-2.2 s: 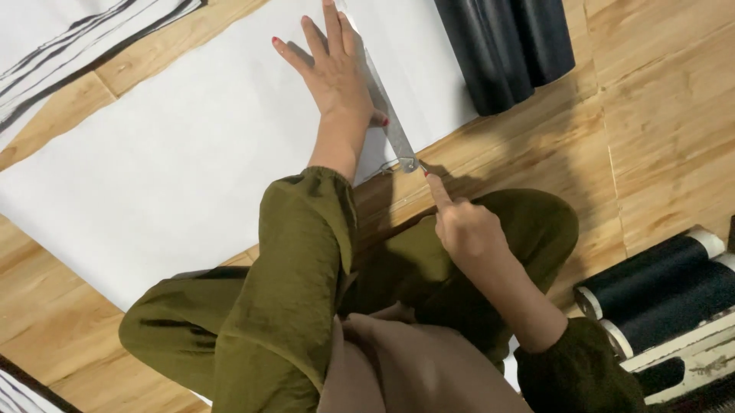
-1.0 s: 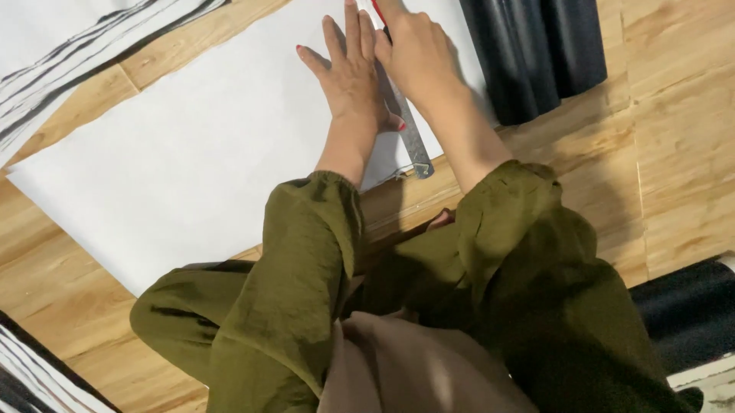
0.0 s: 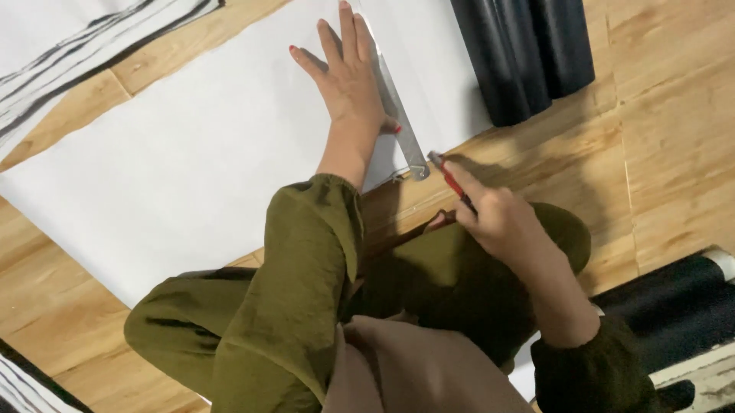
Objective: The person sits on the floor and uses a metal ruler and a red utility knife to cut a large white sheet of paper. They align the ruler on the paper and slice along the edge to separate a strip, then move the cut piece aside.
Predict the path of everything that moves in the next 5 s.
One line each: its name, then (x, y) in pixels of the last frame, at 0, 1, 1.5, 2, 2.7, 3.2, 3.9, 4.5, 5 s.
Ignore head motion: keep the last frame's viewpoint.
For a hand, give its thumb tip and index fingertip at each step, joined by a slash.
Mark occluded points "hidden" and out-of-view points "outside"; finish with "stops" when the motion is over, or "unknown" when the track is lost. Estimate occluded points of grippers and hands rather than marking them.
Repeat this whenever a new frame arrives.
red utility knife: (452, 182) (370, 18) (372, 34) (431, 169) (439, 140) (376, 14) (404, 91) (442, 190) (388, 39)
left hand: (395, 132)/(359, 16) (385, 119)/(354, 22) (392, 123)/(354, 20) (394, 133)/(357, 18) (392, 132)/(355, 17) (391, 128)/(355, 21) (376, 111)/(358, 20) (394, 132)/(357, 19) (394, 131)/(356, 19)
right hand: (460, 206)/(449, 158) (372, 41)/outside (383, 66)/(375, 13) (440, 203)/(435, 161) (447, 171)/(440, 117) (382, 40)/outside (410, 120)/(402, 72) (456, 229)/(444, 188) (390, 64)/(385, 9)

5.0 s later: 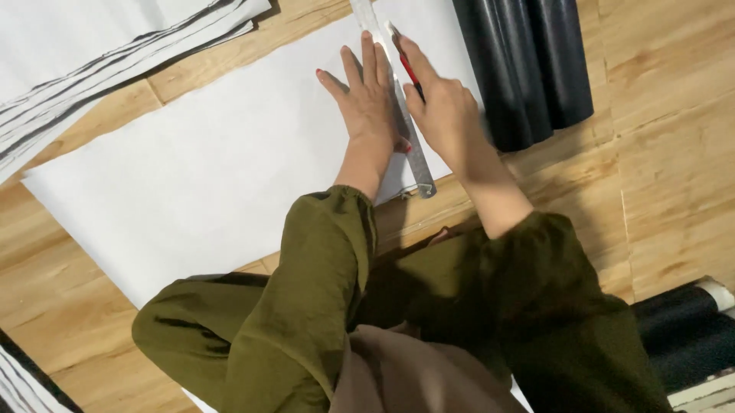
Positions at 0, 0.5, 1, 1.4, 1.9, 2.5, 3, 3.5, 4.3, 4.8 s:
red utility knife: (408, 65) (392, 46) (439, 185) (449, 203) (400, 46) (393, 56) (442, 201) (412, 81) (394, 67) (440, 197)
right hand: (409, 88)/(407, 40) (395, 62)/(389, 20) (446, 215)/(442, 175) (460, 239)/(455, 201) (401, 68)/(397, 19) (397, 73)/(393, 35) (456, 233)/(446, 197) (413, 109)/(415, 60) (399, 90)/(394, 47) (456, 228)/(445, 193)

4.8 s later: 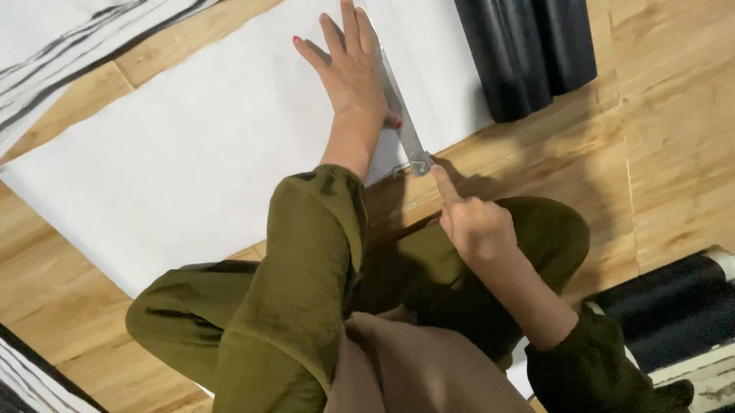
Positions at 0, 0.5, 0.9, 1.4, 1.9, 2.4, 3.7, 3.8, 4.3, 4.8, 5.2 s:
red utility knife: (436, 174) (422, 96) outside (388, 40) (444, 180) (400, 33) (443, 181) (448, 182) (377, 14) (373, 12) (422, 145)
right hand: (454, 206)/(441, 170) (428, 121)/(420, 73) (385, 23)/outside (398, 72)/(388, 22) (458, 217)/(449, 178) (401, 60)/(394, 6) (452, 218)/(449, 174) (456, 208)/(446, 163) (382, 37)/outside (379, 36)/outside (436, 175)/(425, 134)

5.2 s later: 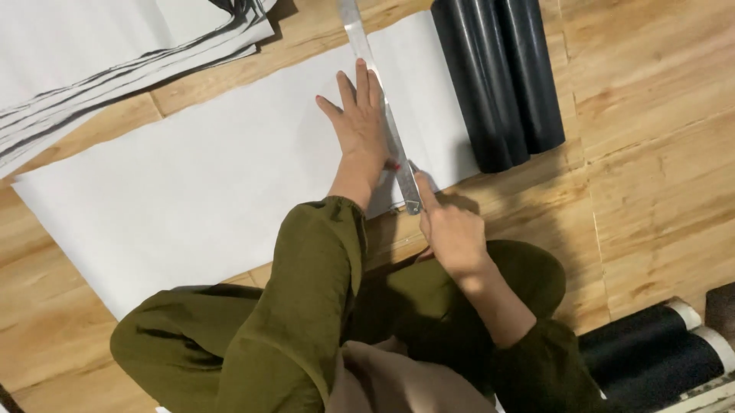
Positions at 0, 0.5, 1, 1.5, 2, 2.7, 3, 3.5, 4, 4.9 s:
red utility knife: (418, 186) (437, 214) (384, 67) (383, 72) (382, 83) (422, 197) (434, 219) (394, 80) (382, 68) (437, 224)
left hand: (393, 164)/(370, 73) (389, 165)/(369, 72) (394, 167)/(369, 72) (394, 163)/(372, 72) (374, 129)/(369, 72) (382, 153)/(370, 73) (389, 166)/(371, 72) stops
right hand: (429, 212)/(421, 176) (446, 237)/(437, 199) (385, 86)/(384, 45) (384, 92)/(384, 48) (385, 104)/(385, 62) (422, 221)/(425, 187) (441, 245)/(435, 212) (397, 95)/(393, 57) (386, 81)/(379, 44) (443, 244)/(435, 207)

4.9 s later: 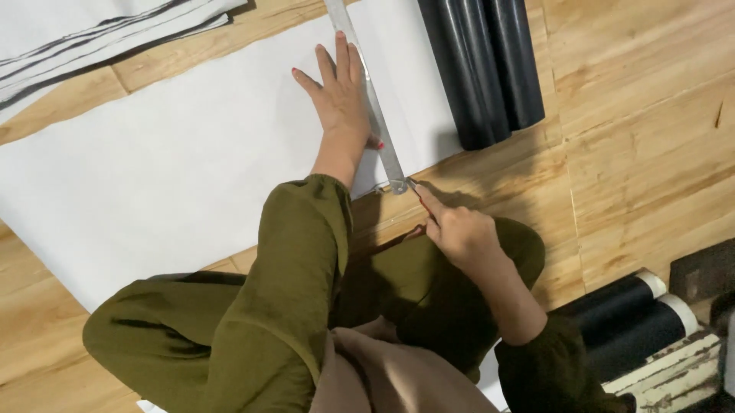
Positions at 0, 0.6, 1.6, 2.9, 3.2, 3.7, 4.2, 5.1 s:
red utility knife: (423, 202) (363, 37) (423, 199) (392, 125) (406, 168) (420, 202) (366, 52) (409, 180)
left hand: (377, 149)/(352, 46) (378, 149)/(349, 47) (378, 150)/(350, 46) (350, 130)/(352, 54) (356, 137)/(353, 53) (358, 138)/(354, 55) (380, 150)/(352, 53) (379, 152)/(352, 51)
right hand: (428, 222)/(420, 185) (367, 52)/(360, 13) (425, 219)/(418, 179) (395, 152)/(390, 114) (412, 191)/(408, 158) (425, 233)/(421, 200) (367, 77)/(365, 30) (416, 209)/(411, 172)

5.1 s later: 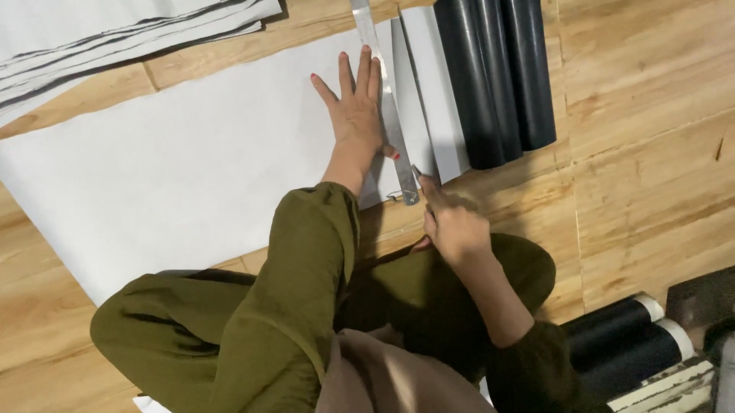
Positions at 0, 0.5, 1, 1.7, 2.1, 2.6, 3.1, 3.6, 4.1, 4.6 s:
red utility knife: (423, 188) (432, 197) (389, 51) (424, 199) (435, 211) (389, 57) (399, 94) (426, 202) (422, 186) (387, 64)
right hand: (427, 216)/(425, 180) (436, 214)/(430, 178) (386, 67)/(387, 30) (430, 228)/(427, 192) (437, 233)/(434, 196) (391, 73)/(386, 35) (401, 112)/(396, 77) (431, 231)/(430, 197) (426, 212)/(424, 178) (389, 83)/(386, 41)

